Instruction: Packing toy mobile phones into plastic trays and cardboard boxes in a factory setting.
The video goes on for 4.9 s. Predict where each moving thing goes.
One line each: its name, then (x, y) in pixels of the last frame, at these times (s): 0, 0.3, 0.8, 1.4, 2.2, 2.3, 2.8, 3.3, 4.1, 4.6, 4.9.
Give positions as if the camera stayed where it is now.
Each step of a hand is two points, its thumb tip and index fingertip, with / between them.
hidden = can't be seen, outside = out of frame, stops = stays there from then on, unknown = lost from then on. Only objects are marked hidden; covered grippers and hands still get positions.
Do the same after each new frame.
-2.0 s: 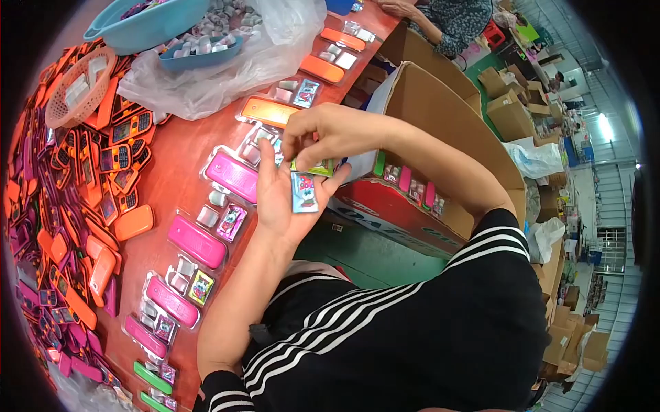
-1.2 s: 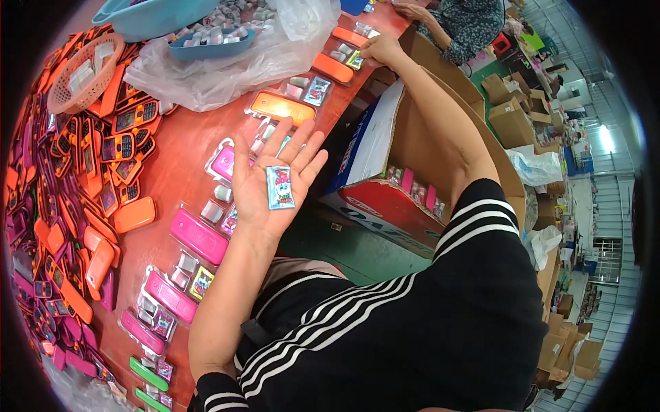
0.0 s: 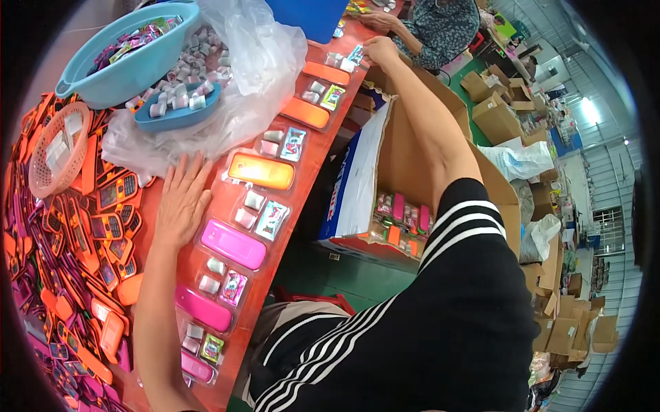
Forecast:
blue candy packet: (356, 54) (340, 64) (340, 64) (361, 67) (343, 89) (335, 99) (339, 92) (343, 85) (384, 108) (359, 226) (389, 240)
clear tray with orange toy phone: (332, 68) (332, 68) (331, 69) (339, 80) (317, 107) (309, 114) (320, 106) (322, 101) (383, 154) (351, 242) (383, 245)
clear tray with orange toy phone: (311, 105) (311, 105) (311, 105) (311, 105) (317, 119) (310, 125) (319, 119) (320, 113) (316, 171) (313, 241) (354, 238)
translucent plastic bag of candies: (222, 103) (222, 103) (222, 103) (222, 103) (210, 94) (209, 98) (215, 101) stops
right hand: (362, 47)/(361, 47) (344, 57)/(344, 55) (352, 63)/(347, 57) (360, 56)/(355, 58) (346, 74)/(343, 77) (335, 82)/(333, 85) (334, 83)/(339, 82) (340, 80)/(338, 79) (385, 119)/(375, 107) (394, 206)/(361, 204) (395, 229)/(371, 209)

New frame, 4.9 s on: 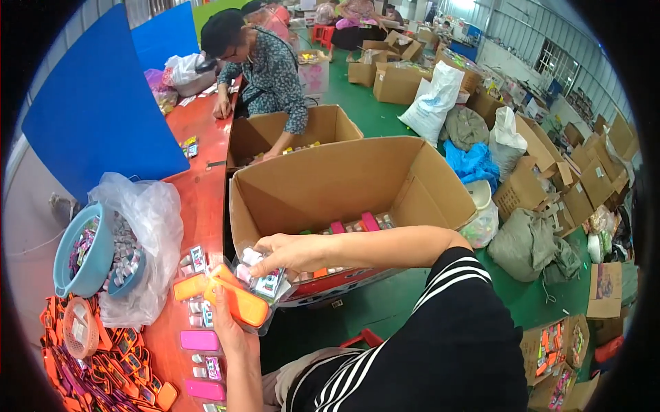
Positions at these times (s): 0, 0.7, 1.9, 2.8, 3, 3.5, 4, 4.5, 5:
blue candy packet: (269, 281) (300, 263) (408, 224) (411, 256) (409, 257) hidden hidden hidden hidden
clear tray with orange toy phone: (247, 290) (272, 264) (393, 226) (400, 253) (397, 253) hidden hidden hidden hidden
clear tray with orange toy phone: (235, 296) (254, 282) (393, 235) (397, 260) (395, 259) hidden hidden hidden hidden
clear tray with light orange toy phone: (191, 276) (191, 276) (191, 276) (191, 276) (191, 276) (191, 276) (194, 270) (207, 257) (207, 292)
clear tray with pink toy phone: (200, 330) (200, 330) (200, 330) (200, 330) (200, 330) (200, 330) (198, 323) (204, 308) (217, 309)
left hand: (217, 289)/(222, 276) (235, 277)/(235, 265) (289, 306)/(276, 296) (295, 304)/(278, 294) (294, 303)/(278, 289) (303, 301)/(282, 273) (227, 340)/(206, 333) (224, 332)/(217, 315) (231, 329)/(218, 323)
right hand: (251, 274)/(251, 267) (291, 239)/(278, 234) (398, 214)/(392, 216) (404, 250)/(402, 252) (399, 252)/(402, 255) (308, 184)/(318, 185) (193, 242)/(192, 237) (209, 218)/(206, 221) (213, 259)/(214, 258)

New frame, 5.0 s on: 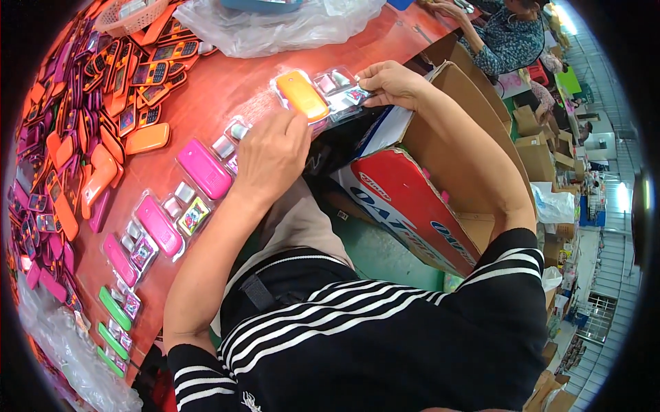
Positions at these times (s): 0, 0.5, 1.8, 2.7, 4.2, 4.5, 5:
clear tray with light orange toy phone: (320, 94) (316, 96) (316, 103) (322, 97) (390, 150) hidden hidden
left hand: (305, 146)/(300, 128) (311, 129)/(304, 111) (341, 123)/(350, 129) (293, 130)/(299, 120) (325, 170)/(310, 112) (317, 190)/(316, 153) (178, 256)/(159, 248)
right hand: (357, 81)/(354, 81) (355, 83)/(360, 77) (309, 81)/(282, 84) (342, 77)/(323, 74) (382, 154)/(388, 161) (422, 80)/(423, 88) (252, 120)/(241, 98)

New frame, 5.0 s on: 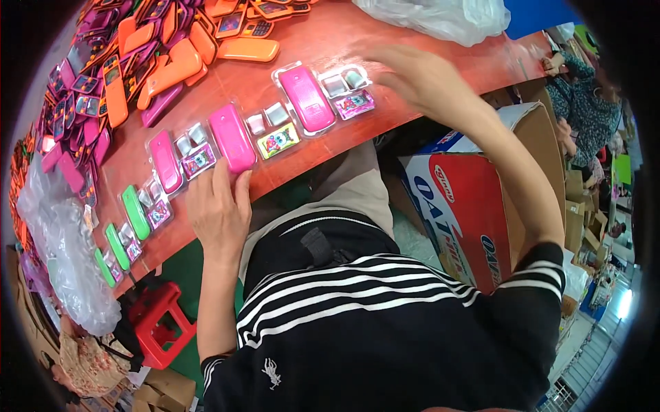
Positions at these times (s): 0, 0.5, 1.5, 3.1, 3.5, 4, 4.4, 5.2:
clear tray with pink toy phone: (324, 97) (348, 103) (331, 112) (469, 188) (459, 182) hidden hidden hidden
clear tray with pink toy phone: (254, 135) (263, 135) (329, 129) (462, 195) (453, 189) hidden hidden hidden
clear tray with pink toy phone: (181, 158) (181, 158) (181, 158) (181, 158) (181, 158) (181, 158) (181, 158) (225, 121)
clear tray with green toy phone: (145, 207) (145, 207) (145, 207) (145, 207) (145, 207) (145, 207) (143, 203) (214, 143)
left hand: (242, 175)/(226, 159) (239, 168)/(247, 179) (301, 116)/(292, 114) (379, 138)/(390, 111) (383, 142)/(391, 111) (373, 142)/(385, 118) (161, 192)/(141, 179) (224, 168)/(208, 143)
right hand: (381, 75)/(375, 51) (328, 66)/(322, 67) (326, 94)/(283, 88) (476, 187)/(470, 187) (462, 183)/(460, 189) (521, 148)/(520, 148) (276, 107)/(284, 96) (278, 96)/(276, 71)

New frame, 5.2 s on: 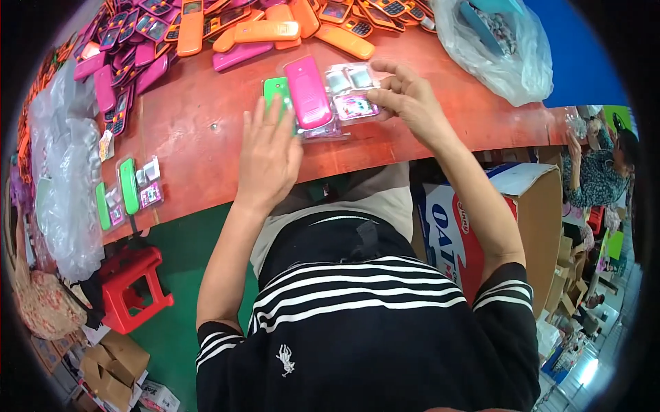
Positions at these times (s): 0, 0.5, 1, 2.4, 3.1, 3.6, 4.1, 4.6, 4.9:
clear tray with pink toy phone: (330, 93) (307, 103) (318, 106) (347, 116) (502, 251) (470, 249) hidden hidden hidden
clear tray with green toy phone: (294, 110) (290, 108) (301, 116) (349, 123) hidden hidden hidden hidden hidden
clear tray with green toy phone: (139, 185) (139, 185) (139, 185) (139, 185) hidden hidden hidden (149, 173) (173, 164)
clear tray with green toy phone: (109, 205) (109, 205) (109, 205) (109, 205) hidden hidden hidden (105, 193) (118, 194)
left hand: (292, 138)/(285, 108) (277, 121)/(263, 119) (267, 110)/(263, 109) (299, 116)/(300, 114) (406, 168)/(425, 139) (404, 170)/(429, 141) (421, 166)/(432, 135) (129, 183)/(101, 178) (153, 177)/(124, 169)
right hand: (370, 92)/(370, 71) (342, 89)/(343, 54) (327, 97)/(298, 68) (372, 106)/(357, 91) (503, 262)/(499, 257) (469, 255)/(467, 255) (516, 235)/(517, 234) (532, 139)/(535, 119) (351, 132)/(339, 112)

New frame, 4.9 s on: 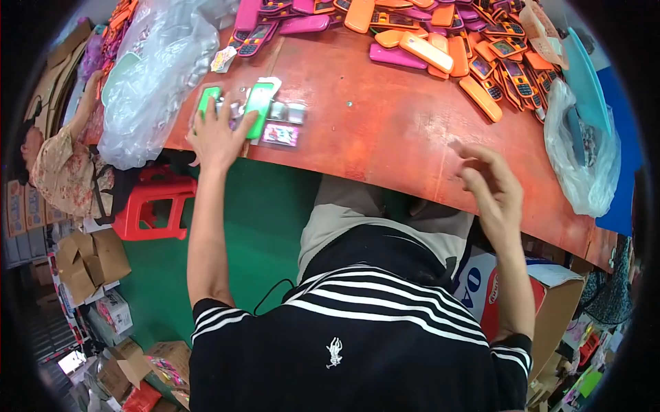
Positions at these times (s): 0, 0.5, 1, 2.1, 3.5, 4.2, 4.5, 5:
clear tray with green toy phone: (273, 115) (425, 142) (453, 152) (433, 171) (472, 359) (458, 338) (469, 346) hidden
clear tray with green toy phone: (218, 109) (358, 112) (374, 116) (449, 181) (465, 358) (452, 337) hidden hidden
left hand: (254, 116)/(226, 92) (409, 138)/(379, 93) (337, 107)/(326, 108) (434, 153)/(435, 137) (505, 241)/(536, 226) (506, 247)/(535, 224) (508, 236)/(539, 229) (524, 236)/(538, 214)
right hand: (470, 174)/(468, 153) (452, 150)/(455, 146) (484, 161)/(482, 154) (489, 160)/(507, 138) (474, 367)/(470, 364) (458, 346)/(454, 346) (484, 350)/(474, 354) (557, 278)/(569, 260)

